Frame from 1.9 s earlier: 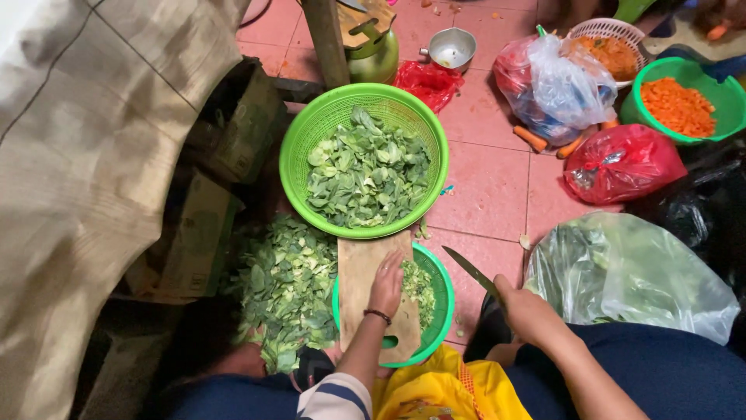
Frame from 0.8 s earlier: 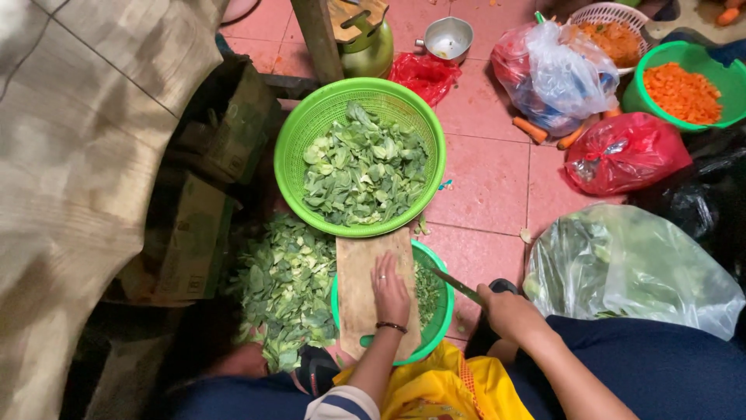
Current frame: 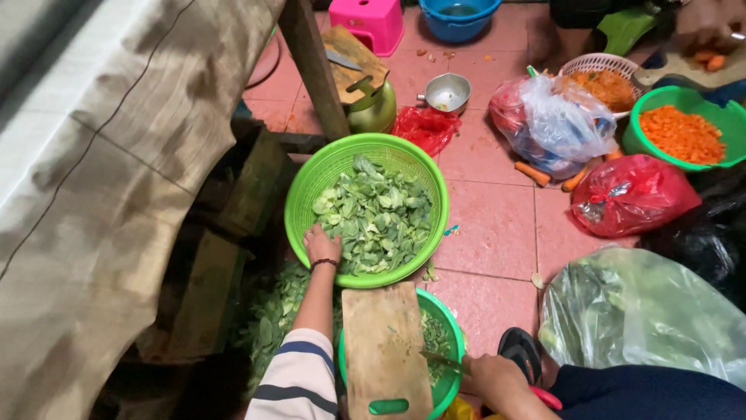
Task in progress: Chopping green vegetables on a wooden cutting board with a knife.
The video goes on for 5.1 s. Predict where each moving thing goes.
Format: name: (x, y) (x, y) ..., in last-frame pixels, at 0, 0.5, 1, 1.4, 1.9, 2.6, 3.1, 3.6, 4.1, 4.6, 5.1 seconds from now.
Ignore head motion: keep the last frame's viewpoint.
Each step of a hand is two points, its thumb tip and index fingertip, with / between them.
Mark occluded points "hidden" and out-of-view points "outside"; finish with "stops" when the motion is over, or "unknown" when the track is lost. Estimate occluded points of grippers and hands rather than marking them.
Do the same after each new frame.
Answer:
red-handled kitchen knife: (457, 366) (449, 365) (448, 363) (445, 317) (404, 301) (402, 304) (400, 302) (403, 295) (409, 291) (379, 315) (419, 280)
handful of green leaves: hidden (332, 231) (336, 219) (381, 314) (387, 334) (384, 341) (375, 346) (381, 337) (381, 338) (377, 357) (389, 335)
left hand: (336, 237)/(315, 222) (344, 237)/(325, 234) (335, 228)/(334, 214) (376, 322)/(374, 300) (398, 360)/(363, 309) (369, 341)/(360, 333) (356, 325)/(346, 310) (377, 330)/(378, 318) (354, 342)/(345, 336) (356, 326)/(362, 318) (355, 322)/(352, 315)
right hand: (469, 375)/(473, 369) (464, 382)/(467, 371) (473, 378)/(464, 367) (469, 332)/(464, 324) (406, 320)/(413, 308) (410, 337)/(416, 323) (392, 337)/(401, 328) (390, 329)/(389, 316) (407, 324)/(410, 315) (384, 351)/(384, 337) (418, 319)/(425, 307)

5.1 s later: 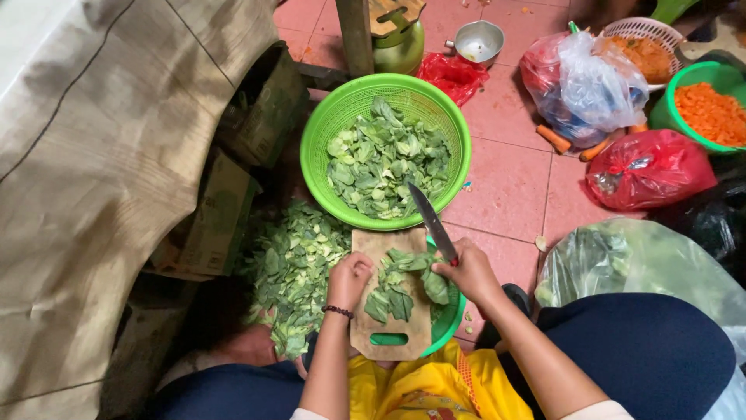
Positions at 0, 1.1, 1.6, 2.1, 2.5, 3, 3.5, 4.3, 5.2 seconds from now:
red-handled kitchen knife: (438, 233) (435, 243) (466, 222) (430, 257) (415, 256) (434, 243) (420, 256) (429, 244) (418, 255)
handful of green leaves: (403, 283) (409, 287) (420, 275) (428, 294) (422, 297) (423, 282) (410, 294) (422, 283) (421, 291)
left hand: (371, 269)/(369, 263) (405, 273)/(404, 261) (397, 276)/(392, 266) (400, 286)/(394, 289) (407, 285)/(406, 280) (378, 303)/(383, 303) (394, 272)/(392, 262) (385, 291)/(369, 291) (385, 279)/(385, 267)
right hand: (434, 270)/(441, 259) (414, 276)/(418, 269) (447, 249)/(447, 247) (437, 290)/(447, 281) (421, 291)/(418, 283) (439, 278)/(444, 270) (413, 295)/(425, 292) (438, 273)/(442, 264) (425, 292)/(427, 277)

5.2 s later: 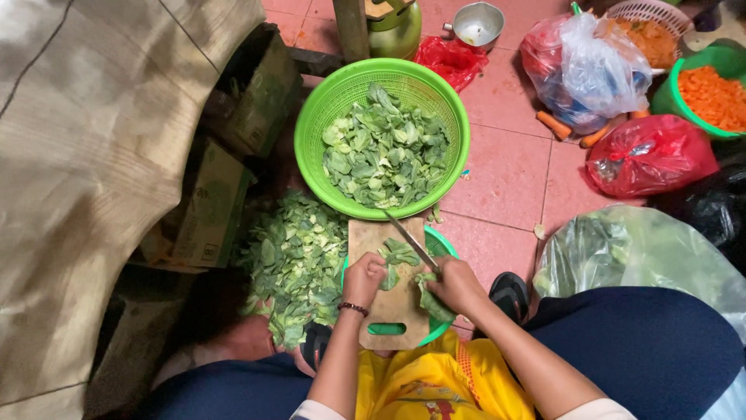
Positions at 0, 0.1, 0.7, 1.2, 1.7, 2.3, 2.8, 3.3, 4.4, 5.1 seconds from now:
red-handled kitchen knife: (420, 250) (426, 249) (424, 252) (452, 231) (441, 248) (415, 253) (429, 245) (423, 259) (420, 250) (423, 258)
handful of green leaves: (422, 286) (427, 290) (418, 292) (427, 272) (427, 281) (411, 288) (420, 284) (426, 304) (416, 292) (425, 304)
left hand: (386, 273)/(386, 261) (387, 275)/(384, 272) (404, 282)/(401, 275) (368, 277)/(372, 279) (391, 286)/(384, 274) (392, 265)/(390, 261) (397, 263)/(406, 259) (406, 295)/(408, 296) (402, 272)/(403, 269) (373, 270)/(359, 273)
right hand: (426, 287)/(428, 272) (432, 285)/(435, 270) (417, 289)/(418, 266) (441, 265)/(450, 261) (439, 272)/(445, 255) (413, 288)/(412, 273) (423, 278)/(417, 267) (421, 296)/(419, 284) (414, 284)/(410, 263) (421, 291)/(425, 275)

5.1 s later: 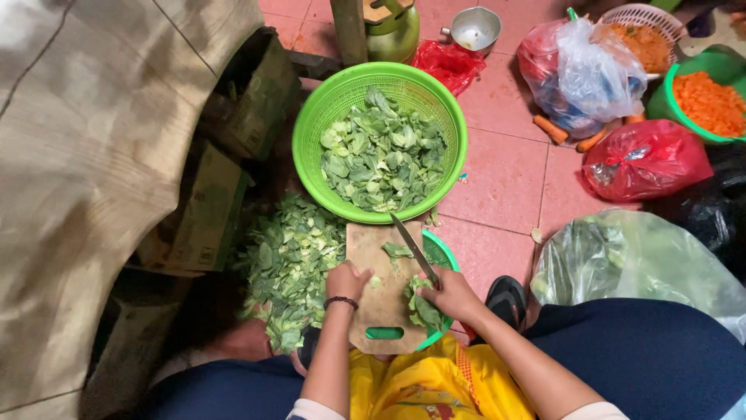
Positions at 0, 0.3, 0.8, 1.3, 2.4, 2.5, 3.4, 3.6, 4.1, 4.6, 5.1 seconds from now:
red-handled kitchen knife: (420, 258) (416, 261) (428, 259) (441, 255) (430, 253) (435, 249) (423, 244) (428, 256) (417, 278) (419, 288) (415, 282)
handful of green leaves: (422, 303) (419, 305) (425, 306) (430, 298) (424, 301) (427, 299) (402, 267) stops
left hand: (370, 270)/(356, 273) (372, 273)/(369, 265) (409, 287)/(414, 279) (396, 263)/(394, 251) (415, 276)/(409, 260) (406, 260)/(401, 252) (411, 288)/(406, 277) (406, 287)/(407, 275) (396, 290)/(401, 274) (401, 286)/(401, 269) (398, 278)/(400, 269)
right hand: (419, 290)/(422, 274) (415, 296)/(421, 282) (418, 294)/(420, 276) (431, 289)/(435, 278) (422, 291)/(425, 271) (426, 288)/(432, 273) (414, 275)/(417, 261) (427, 279)/(435, 262) (440, 309)/(437, 297) (440, 317)/(439, 309) (433, 308)/(430, 296)

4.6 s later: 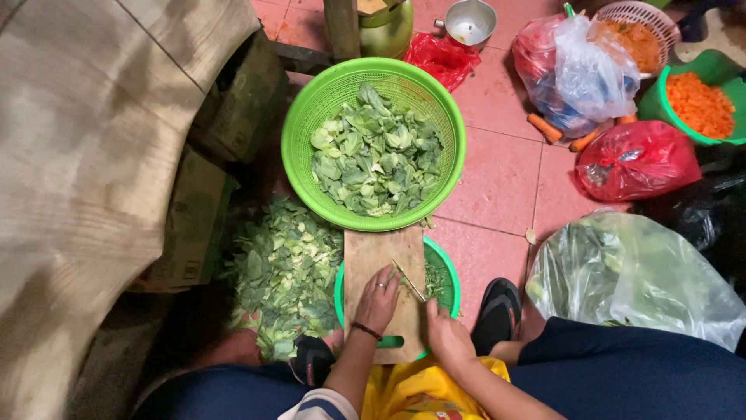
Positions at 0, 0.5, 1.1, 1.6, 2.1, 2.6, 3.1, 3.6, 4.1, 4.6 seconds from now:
left hand: (398, 290)/(398, 273) (395, 282)/(397, 273) (394, 277)/(393, 271) (395, 277)/(392, 270) (391, 275)/(387, 270) (393, 275)/(388, 267) (386, 277)/(384, 273) (387, 279)/(386, 273) (385, 280)/(381, 276) (387, 289)/(383, 277)
right hand: (437, 320)/(436, 312) (430, 311)/(427, 298) (438, 319)/(437, 310) (432, 309)/(429, 298) (440, 316)/(434, 303) (435, 313)/(428, 300) (437, 310)/(431, 290) (425, 305)/(419, 295) (431, 315)/(425, 302) (431, 312)/(426, 300)

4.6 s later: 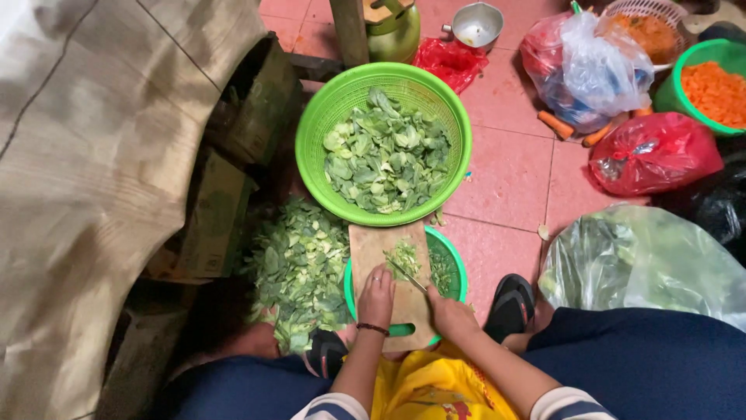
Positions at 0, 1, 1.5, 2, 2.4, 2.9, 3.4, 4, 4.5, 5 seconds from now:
red-handled kitchen knife: (418, 286) (417, 291) (412, 292) (419, 296) (427, 295) (410, 286) (424, 295) (415, 293) (417, 298) (427, 301)
right hand: (438, 309)/(433, 297) (438, 311)/(432, 299) (431, 309)/(427, 301) (443, 315)/(435, 299) (446, 316)/(443, 307) (434, 308)/(428, 295) (446, 315)/(444, 306) (437, 310)/(430, 296) (439, 314)/(432, 301) (454, 319)/(443, 302)

